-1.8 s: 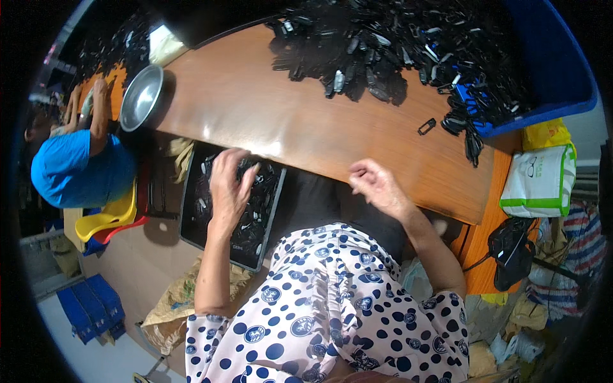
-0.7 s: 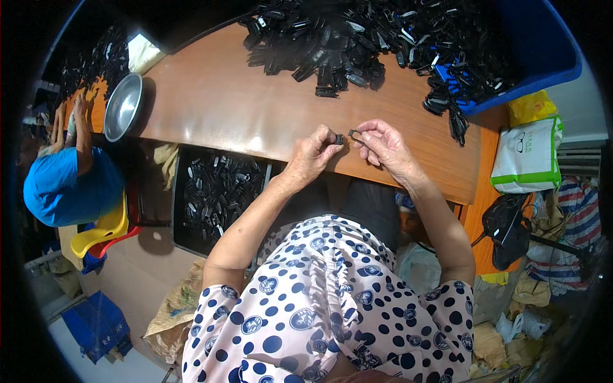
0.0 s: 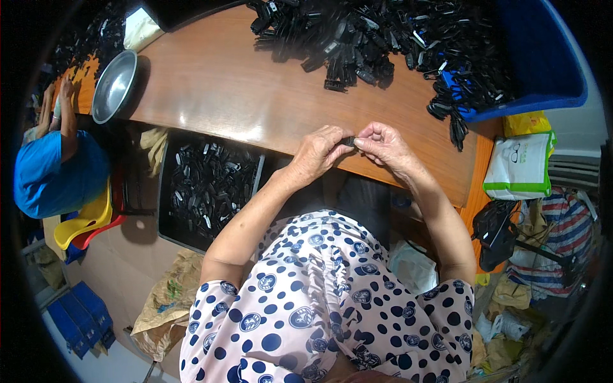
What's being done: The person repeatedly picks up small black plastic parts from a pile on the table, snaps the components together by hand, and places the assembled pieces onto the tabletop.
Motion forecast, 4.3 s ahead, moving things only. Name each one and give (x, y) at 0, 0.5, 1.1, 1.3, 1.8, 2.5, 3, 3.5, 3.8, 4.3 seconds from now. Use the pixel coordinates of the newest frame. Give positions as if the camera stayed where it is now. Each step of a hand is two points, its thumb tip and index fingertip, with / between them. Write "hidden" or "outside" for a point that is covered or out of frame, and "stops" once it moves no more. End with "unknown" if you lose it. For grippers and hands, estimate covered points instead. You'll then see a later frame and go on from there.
black plastic buckle frame: (351, 142) (350, 140) (367, 141) (370, 129) hidden hidden hidden hidden hidden hidden
black plastic clip body: (346, 142) (344, 139) (361, 139) (363, 129) hidden hidden hidden hidden hidden hidden
black plastic clip body: (334, 87) (334, 87) (334, 87) (334, 87) (338, 103) (344, 126) (349, 136) (351, 142) (354, 143) (347, 149)
black plastic buckle frame: hidden hidden hidden hidden hidden (390, 115) (364, 137) (357, 142) (358, 144) (349, 151)
left hand: (350, 148)/(351, 133) (348, 145)/(347, 135) (365, 145)/(370, 132) (368, 130)/(373, 132) (329, 88)/(329, 80) (343, 130)/(348, 116) (351, 145)/(348, 138) (352, 148)/(347, 139) (359, 151)/(347, 145) (348, 158)/(344, 152)
right hand: (357, 139)/(358, 139) (353, 140)/(356, 141) (369, 144)/(349, 148) (370, 141)/(353, 144) (436, 114)/(434, 107) (400, 118)/(401, 112) (378, 135)/(378, 130) (365, 138)/(366, 138) (362, 142)/(366, 144) (356, 151)/(346, 151)

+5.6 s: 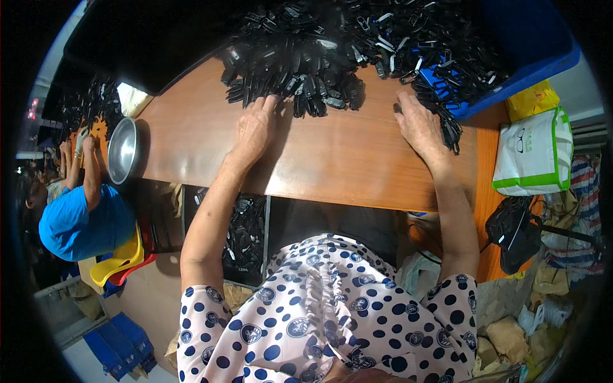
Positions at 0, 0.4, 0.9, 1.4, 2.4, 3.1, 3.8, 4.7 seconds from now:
black plastic buckle frame: (397, 109) (348, 151) (339, 172) (341, 175) (337, 183) (332, 179) hidden hidden
black plastic clip body: hidden (320, 167) (328, 174) (329, 176) (334, 184) (329, 178) hidden hidden
left hand: (276, 114)/(278, 100) (321, 176)/(322, 160) (326, 180)/(327, 173) (327, 182)/(329, 171) (332, 190)/(332, 179) (338, 179)/(348, 171) (297, 110)/(286, 107) (309, 184)/(309, 167)
right hand: (397, 113)/(401, 97) (358, 152)/(362, 144) (348, 173)/(352, 166) (347, 177)/(346, 169) (342, 181)/(347, 180) (340, 181)/(329, 193) (424, 109)/(422, 102) (327, 176)/(325, 165)

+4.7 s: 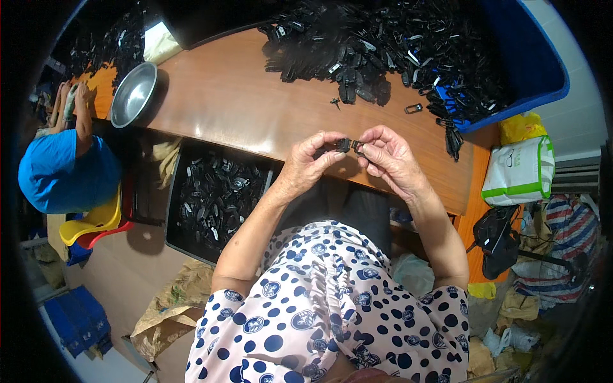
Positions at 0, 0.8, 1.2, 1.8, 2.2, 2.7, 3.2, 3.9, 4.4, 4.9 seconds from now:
black plastic clip body: (342, 146) (347, 175) (340, 166) hidden hidden hidden hidden hidden hidden hidden
black plastic buckle frame: (358, 147) (356, 178) (342, 172) hidden hidden hidden hidden hidden hidden hidden
black plastic buckle frame: (413, 109) (413, 109) (413, 109) (413, 114) (414, 117) (399, 115) (378, 132) (361, 130) (354, 143) (358, 134)
black plastic clip body: hidden hidden hidden hidden hidden hidden hidden (354, 125) (350, 142) (353, 135)
left hand: (341, 154)/(344, 140) (347, 183)/(347, 172) (338, 171)/(342, 168) (281, 142)/(282, 128) (358, 116)/(354, 92) (344, 100)/(346, 91) (346, 100)/(342, 95) (356, 129)/(348, 120) (348, 148)/(347, 139) (347, 134)/(350, 127)
right hand: (366, 146)/(362, 138) (361, 172)/(359, 178) (345, 167)/(325, 172) (407, 120)/(406, 106) (421, 118)/(421, 109) (403, 112)/(398, 108) (381, 127)/(380, 123) (364, 126)/(365, 122) (359, 141)/(353, 136) (364, 140)/(362, 133)

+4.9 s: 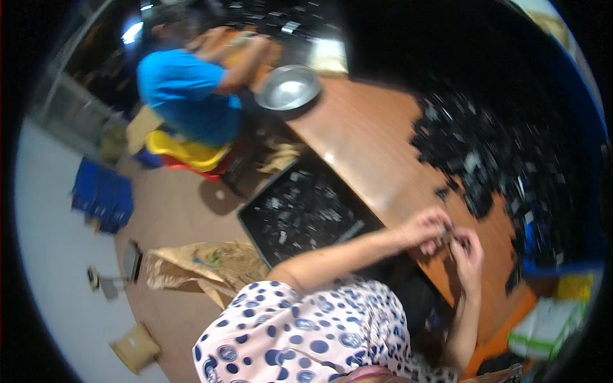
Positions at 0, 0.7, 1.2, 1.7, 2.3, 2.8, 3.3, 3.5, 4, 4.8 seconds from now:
black plastic buckle frame: (451, 235) (456, 235) (448, 239) (448, 245) (457, 268) (447, 272) (439, 288) (426, 293) hidden hidden
black plastic clip body: (446, 233) (449, 232) (444, 234) (439, 242) (441, 257) (432, 264) (435, 268) (428, 269) hidden hidden
left hand: (443, 229)/(447, 224) (445, 240)/(451, 230) (443, 243)/(448, 231) (433, 247)/(439, 237) (434, 261)/(442, 251) (425, 267)/(432, 259) (429, 273)/(434, 267) (426, 266)/(433, 258) (434, 203)/(434, 207) (437, 196)/(436, 190)
right hand: (452, 240)/(454, 234) (458, 233)/(459, 231) (455, 237)/(456, 235) (450, 244)/(449, 241) (453, 266)/(451, 261) (439, 269)/(440, 267) (445, 275)/(421, 267) (438, 274)/(412, 271) (458, 229)/(462, 224) (505, 255)/(511, 251)

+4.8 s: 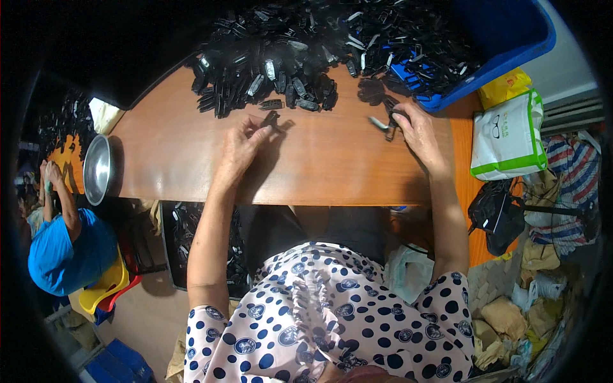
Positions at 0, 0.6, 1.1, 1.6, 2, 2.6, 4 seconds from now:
black plastic clip body: (269, 120) (315, 159) (323, 167) (319, 180) (319, 183) (320, 183) hidden
black plastic buckle frame: (398, 114) (364, 127) (342, 165) (328, 180) (325, 184) (323, 188) hidden
black plastic buckle frame: (378, 124) (333, 132) stops
left hand: (267, 130)/(264, 125) (316, 169)/(313, 153) (321, 178)/(318, 165) (319, 187)/(315, 175) (322, 191)/(316, 184) (318, 192)/(318, 178) (200, 176)/(195, 161)
right hand: (397, 117)/(402, 108) (360, 134)/(358, 123) (338, 171)/(332, 157) (334, 179)/(331, 174) (332, 179)/(329, 180) (326, 187)/(301, 186) (255, 170)/(249, 158)

